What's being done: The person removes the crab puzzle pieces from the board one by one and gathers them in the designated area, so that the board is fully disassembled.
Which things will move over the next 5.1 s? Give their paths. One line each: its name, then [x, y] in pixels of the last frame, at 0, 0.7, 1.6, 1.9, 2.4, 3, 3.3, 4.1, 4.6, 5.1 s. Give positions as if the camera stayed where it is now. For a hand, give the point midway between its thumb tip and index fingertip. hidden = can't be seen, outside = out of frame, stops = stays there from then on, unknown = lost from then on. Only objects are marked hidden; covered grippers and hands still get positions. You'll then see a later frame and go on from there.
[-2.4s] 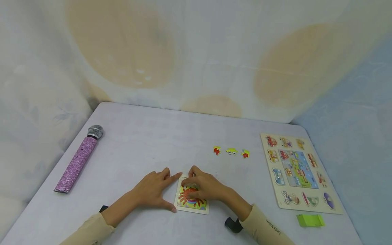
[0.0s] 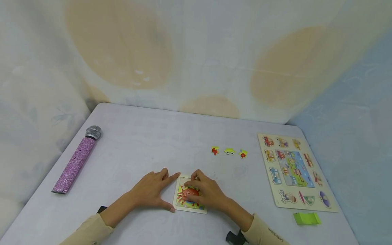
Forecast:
crab puzzle piece, yellow with orange tab: [184, 190] [185, 191] [215, 168] [218, 164] stops
right hand: [184, 192] [184, 190] [216, 171] [219, 166] [212, 169] [194, 190] [194, 190] [195, 190] [197, 190] [192, 192]

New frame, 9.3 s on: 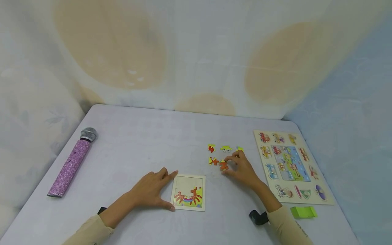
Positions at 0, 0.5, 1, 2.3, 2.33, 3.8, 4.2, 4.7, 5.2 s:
right hand: [224, 167] [226, 163] [211, 180] [200, 193] [200, 193] [200, 189] stops

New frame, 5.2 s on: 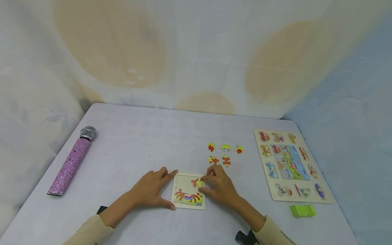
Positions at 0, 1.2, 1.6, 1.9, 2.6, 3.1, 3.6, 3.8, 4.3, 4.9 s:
crab puzzle piece, orange with yellow edge: [197, 183] [236, 163] [240, 160] stops
right hand: [200, 185] [239, 165] [242, 161] [222, 166] [181, 196] [180, 195] [179, 195] [180, 194] [190, 196] [190, 196]

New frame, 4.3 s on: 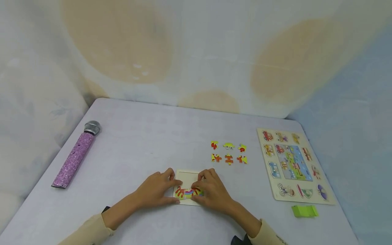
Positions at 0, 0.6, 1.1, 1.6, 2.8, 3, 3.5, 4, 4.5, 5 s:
crab legs corner puzzle piece: [180, 193] [180, 193] [180, 192] [180, 191] [178, 190] [180, 190] [181, 183] [181, 184] [180, 182] [203, 175]
left hand: [182, 193] [181, 193] [181, 193] [181, 193] [179, 191] [181, 190] [180, 185] stops
right hand: [192, 193] [192, 193] [192, 194] [192, 193] [192, 192] [193, 192] [188, 188] [181, 184] [179, 184] [202, 176]

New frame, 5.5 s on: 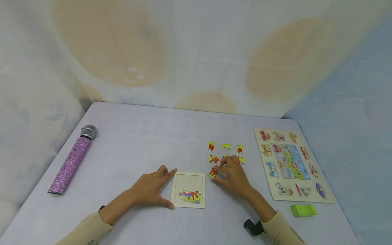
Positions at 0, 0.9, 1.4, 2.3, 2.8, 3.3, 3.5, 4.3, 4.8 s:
left hand: [176, 188] [177, 187] [177, 188] [186, 196] [185, 197] [185, 197] [186, 196] [179, 189] [175, 188]
right hand: [212, 174] [193, 196] [190, 197] [197, 197] [197, 197] [197, 196] [197, 196] [193, 195] [184, 196]

